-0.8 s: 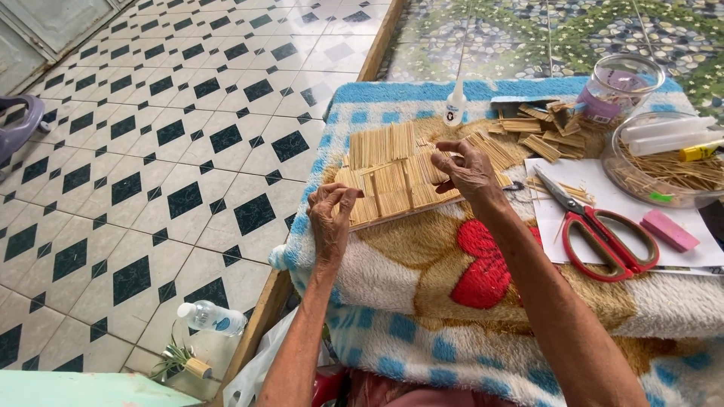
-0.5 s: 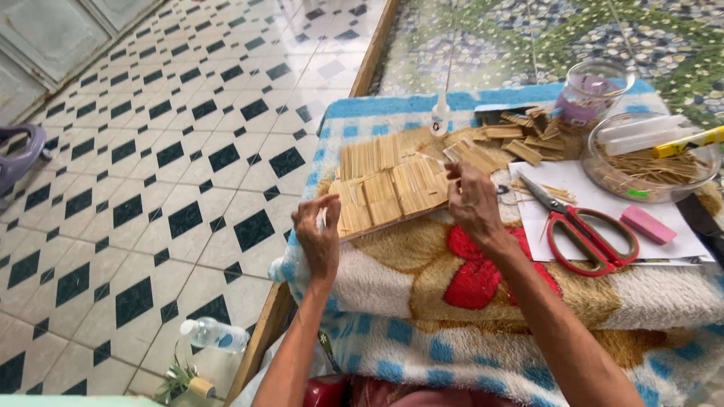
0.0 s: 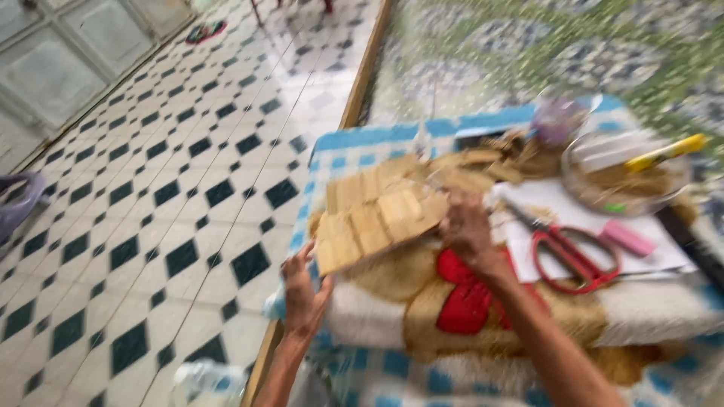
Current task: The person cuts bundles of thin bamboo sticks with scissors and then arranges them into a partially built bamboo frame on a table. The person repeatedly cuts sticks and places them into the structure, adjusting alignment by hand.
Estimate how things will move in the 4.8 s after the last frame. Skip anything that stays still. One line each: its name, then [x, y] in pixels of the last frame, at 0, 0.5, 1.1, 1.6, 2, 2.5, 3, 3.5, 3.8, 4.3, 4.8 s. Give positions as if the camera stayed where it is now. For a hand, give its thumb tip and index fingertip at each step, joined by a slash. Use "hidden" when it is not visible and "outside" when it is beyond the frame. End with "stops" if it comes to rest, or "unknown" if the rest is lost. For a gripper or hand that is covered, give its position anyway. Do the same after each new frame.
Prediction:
short thin bamboo stick: hidden hidden hidden hidden hidden hidden hidden hidden [372, 190] [367, 207] [368, 203]
left hand: [326, 280]/[312, 245] [324, 276]/[306, 246] [311, 255]/[295, 241] [294, 241]/[294, 234] [292, 224]/[300, 209] stops
right hand: [447, 215]/[446, 191] [454, 211]/[457, 186] [460, 218]/[454, 197] [456, 250]/[446, 227] [441, 290]/[426, 257] [383, 192]/[383, 197] [376, 193]/[377, 196] [378, 183]/[381, 187] [379, 188]/[381, 192] [376, 206]/[385, 223] [373, 193]/[376, 210]

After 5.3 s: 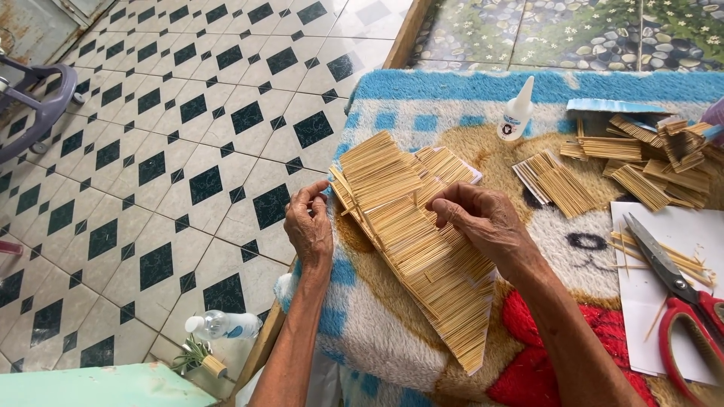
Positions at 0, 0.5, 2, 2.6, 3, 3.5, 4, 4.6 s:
short thin bamboo stick: [430, 201] [425, 203] [424, 199] [422, 201] [422, 201] [444, 195] [466, 189] [492, 195]
left hand: [315, 201]/[326, 184] [317, 199]/[326, 184] [317, 199]/[327, 183] [316, 199]/[326, 184] [316, 199]/[325, 184] [315, 188]/[327, 204] [319, 188]/[332, 201] [325, 188]/[329, 193]
right hand: [434, 200]/[431, 209] [434, 196]/[431, 203] [425, 196]/[428, 202] [423, 196]/[427, 203] [424, 198]/[428, 206] [462, 179]/[463, 180] [474, 185]/[471, 187] [473, 195]/[479, 198]

